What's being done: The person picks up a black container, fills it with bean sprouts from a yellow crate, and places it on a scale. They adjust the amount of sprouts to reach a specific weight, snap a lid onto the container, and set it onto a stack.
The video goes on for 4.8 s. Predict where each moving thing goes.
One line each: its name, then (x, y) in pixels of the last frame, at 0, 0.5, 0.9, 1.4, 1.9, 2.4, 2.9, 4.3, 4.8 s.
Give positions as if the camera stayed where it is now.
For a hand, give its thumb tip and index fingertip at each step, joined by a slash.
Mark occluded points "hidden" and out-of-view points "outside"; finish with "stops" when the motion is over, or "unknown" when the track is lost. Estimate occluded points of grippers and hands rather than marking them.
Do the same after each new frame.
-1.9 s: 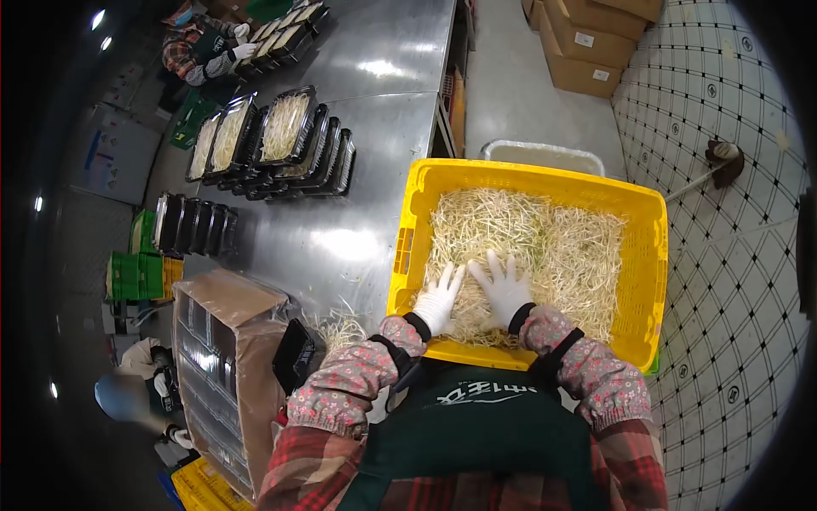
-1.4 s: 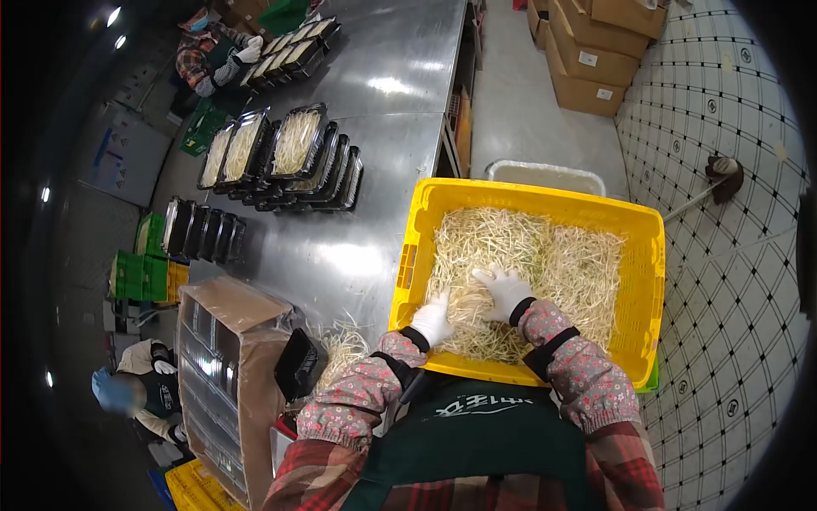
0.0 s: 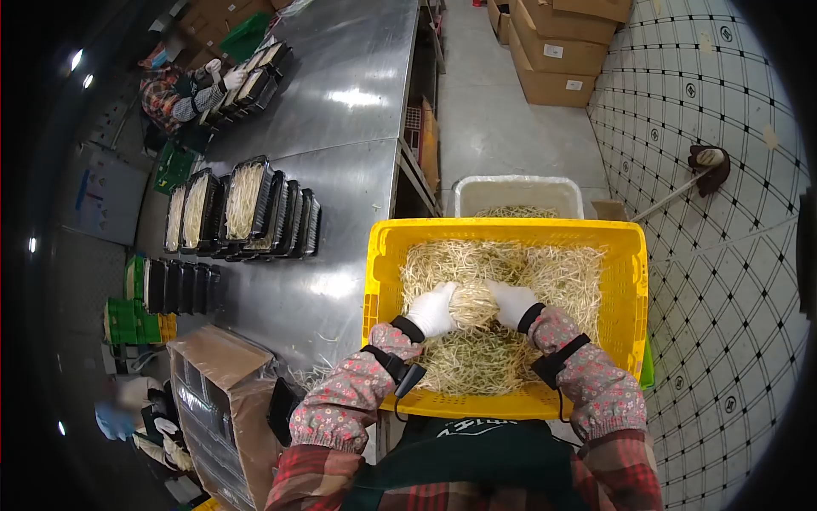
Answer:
black plastic container: (285, 409) (285, 409) (285, 409) (285, 409) (286, 410) (289, 400) (283, 446) outside outside
bunch of bean sprouts: (472, 304) (493, 302) (476, 315) (452, 322) (498, 278) (491, 305) (382, 393) outside outside
left hand: (464, 321)/(457, 289) (434, 343)/(449, 321) (441, 346)/(445, 298) (450, 355)/(439, 327) (254, 429)/(238, 432) (292, 432)/(292, 435) (288, 463)/(252, 465) outside/(278, 509) outside
right hand: (497, 309)/(488, 282) (530, 275)/(529, 266) (500, 290)/(510, 252) (459, 354)/(464, 290) (492, 304)/(487, 271) (492, 330)/(477, 293) (409, 395)/(377, 364) outside/(278, 503) (282, 509)/(242, 495)

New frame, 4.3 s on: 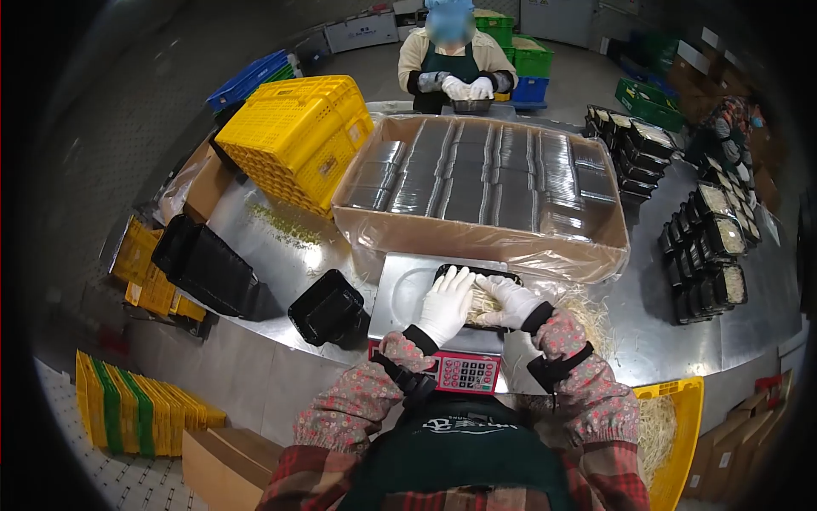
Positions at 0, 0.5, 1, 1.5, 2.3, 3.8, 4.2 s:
bunch of bean sprouts: (480, 300) (478, 302) (495, 290) (478, 289) (478, 289) (489, 290) (476, 291)
left hand: (470, 296)/(470, 274) (459, 285)/(453, 251) (491, 298)/(489, 267) (458, 296)/(441, 245) (410, 307)/(389, 271) (491, 287)/(494, 270) (449, 265)/(447, 244)
right hand: (481, 321)/(478, 277) (515, 305)/(531, 243) (518, 291)/(524, 290) (588, 312)/(591, 316) (559, 307)/(570, 273) (495, 282)/(505, 251) (564, 228)/(568, 225)

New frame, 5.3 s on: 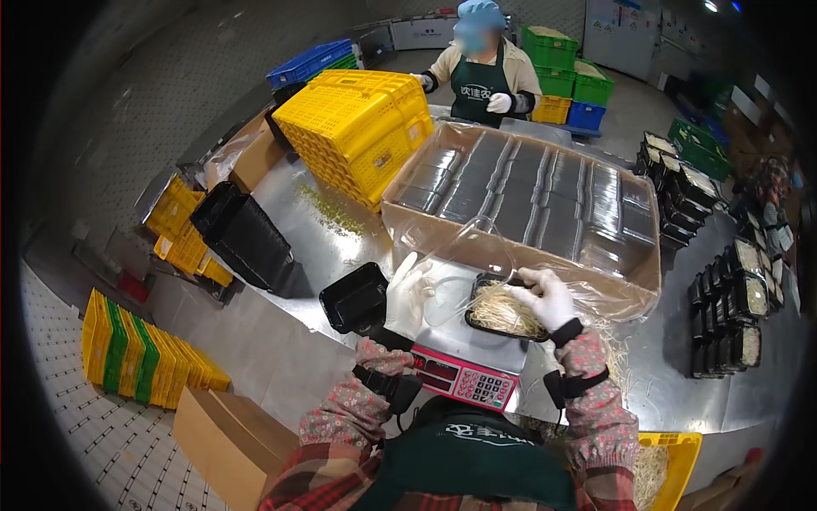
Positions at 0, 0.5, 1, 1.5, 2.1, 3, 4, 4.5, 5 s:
black plastic container: (507, 309) (507, 309) (507, 309) (509, 308) (511, 310) (744, 347) (756, 340) stops
clear plastic lid: (467, 266) (528, 284) (516, 302) (508, 307) (512, 308) (745, 343) (760, 338) stops
bunch of bean sprouts: (504, 310) (504, 310) (504, 310) (508, 309) (511, 311) (745, 340) (760, 338) stops
left hand: (419, 273)/(414, 256) (393, 274)/(389, 258) (470, 277)/(472, 258) (478, 282)/(480, 281) (473, 315)/(470, 317) (574, 310)/(577, 300) (418, 283)/(406, 269) (401, 288)/(399, 272) (419, 291)/(419, 290)
right hand: (515, 291)/(524, 273) (560, 272)/(564, 274) (589, 311)/(595, 286) (548, 291)/(546, 294) (545, 332)/(550, 332) (748, 364)/(751, 362) (545, 365)/(557, 335) (566, 329)/(583, 309) (564, 369)/(574, 345)

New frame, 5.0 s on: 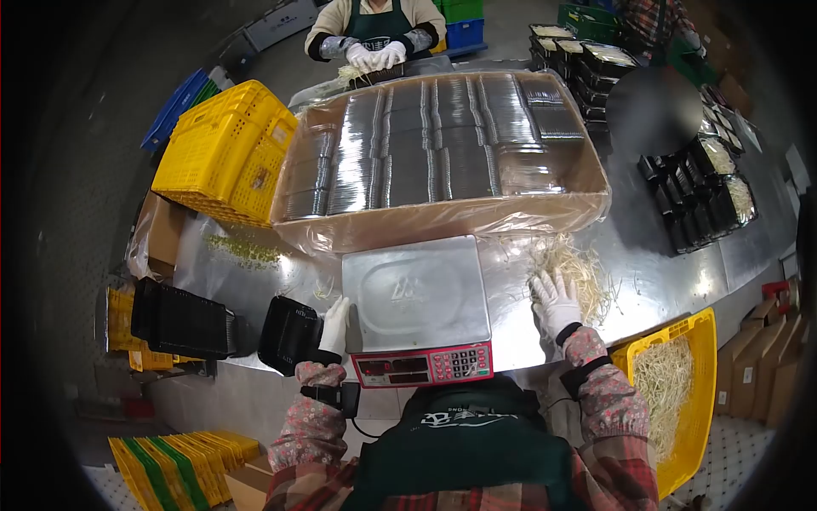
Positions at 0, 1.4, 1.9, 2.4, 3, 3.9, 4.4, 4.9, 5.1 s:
black plastic container: (287, 335) (260, 293) (351, 240) (520, 244) (601, 274) stops
red digital scale with steel platter: (416, 310) (453, 309) (451, 307) (553, 313) stops
bunch of bean sprouts: hidden hidden hidden hidden hidden hidden (656, 444) (650, 399) (650, 399)
left hand: (347, 300)/(348, 295) (268, 310)/(269, 317) (347, 270)/(347, 260) (512, 294)/(517, 281) (673, 367)/(684, 348) (669, 407)/(678, 394) (671, 380)/(676, 371) (662, 375)/(667, 366) (657, 378)/(664, 374)
right hand: (536, 308)/(536, 279) (554, 339)/(553, 329) (504, 361)/(518, 344) (576, 382)/(588, 360) (683, 477)/(691, 470) (625, 460)/(639, 431) (673, 455)/(679, 444) (667, 423)/(678, 416) (641, 445)/(654, 432)

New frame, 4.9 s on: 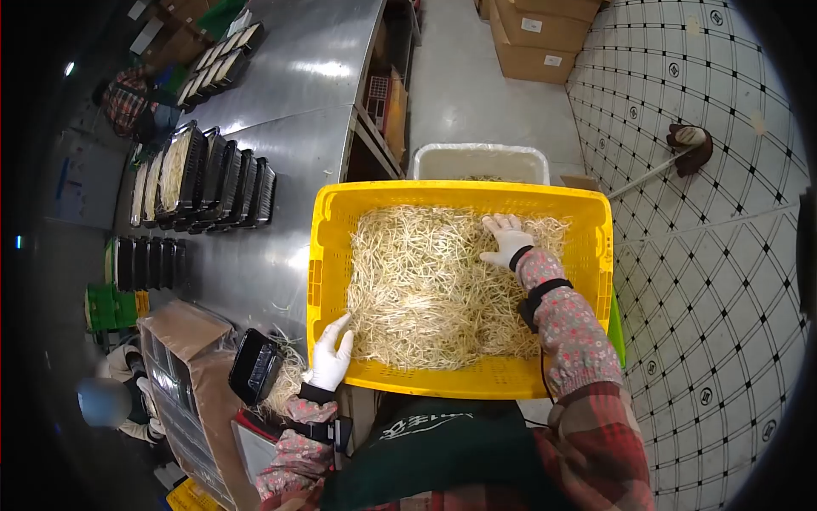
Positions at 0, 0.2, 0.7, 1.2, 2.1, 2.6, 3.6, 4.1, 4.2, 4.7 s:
bunch of bean sprouts: (417, 313) (417, 313) (417, 313) (417, 299) (412, 336) (412, 336) (412, 336) (412, 336) (412, 318) (415, 303)
left hand: (351, 335)/(348, 317) (355, 340)/(355, 326) (355, 341)/(357, 330) (356, 313)/(346, 286) (368, 348)/(373, 321) (360, 355)/(356, 332) (353, 351)/(355, 344) (346, 340)/(338, 316) (350, 333)/(334, 301) (397, 338)/(387, 290)
right hand: (485, 258)/(490, 225) (488, 318)/(488, 282) (514, 319)/(498, 297) (451, 307)/(436, 257) (460, 345)/(457, 296) (524, 337)/(508, 287) (510, 327)/(499, 322) (487, 282)/(472, 244) (435, 320)/(406, 271) (410, 336)/(413, 282)

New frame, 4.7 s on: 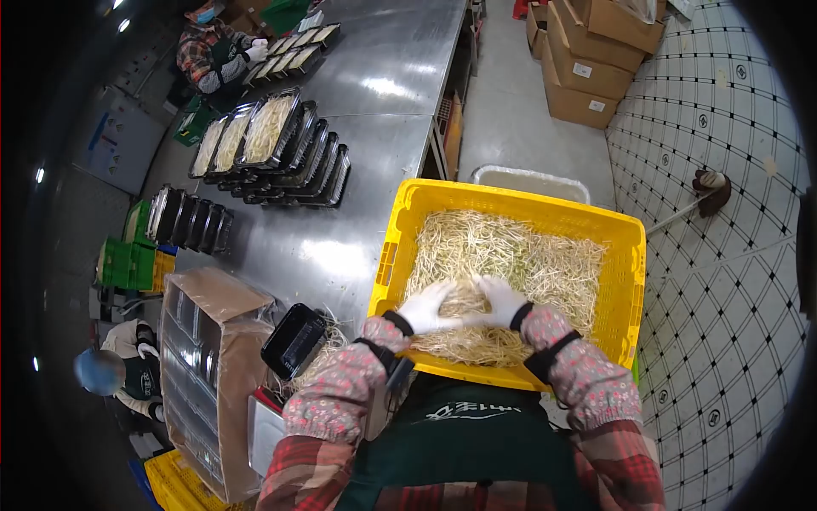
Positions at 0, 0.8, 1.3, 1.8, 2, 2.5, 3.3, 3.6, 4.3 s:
black plastic container: (294, 341) (294, 341) (294, 341) (294, 341) (294, 341) (294, 341) (294, 341) (293, 342) (313, 351)
bunch of bean sprouts: (465, 304) (470, 292) (475, 289) (481, 285) (498, 274) (474, 293) (475, 277) (471, 283) (457, 272)
left hand: (459, 325)/(452, 281) (418, 328)/(422, 311) (445, 318)/(464, 264) (464, 291)/(467, 261) (448, 296)/(459, 270) (447, 311)/(430, 275) (284, 333)/(270, 316) (270, 367)/(259, 371) (301, 361)/(266, 359)
right hand: (470, 324)/(477, 277) (513, 282)/(511, 263) (496, 308)/(508, 240) (508, 286)/(507, 270) (543, 256)/(547, 251) (499, 254)/(515, 229) (475, 307)/(487, 263) (469, 316)/(478, 258) (474, 313)/(466, 258)

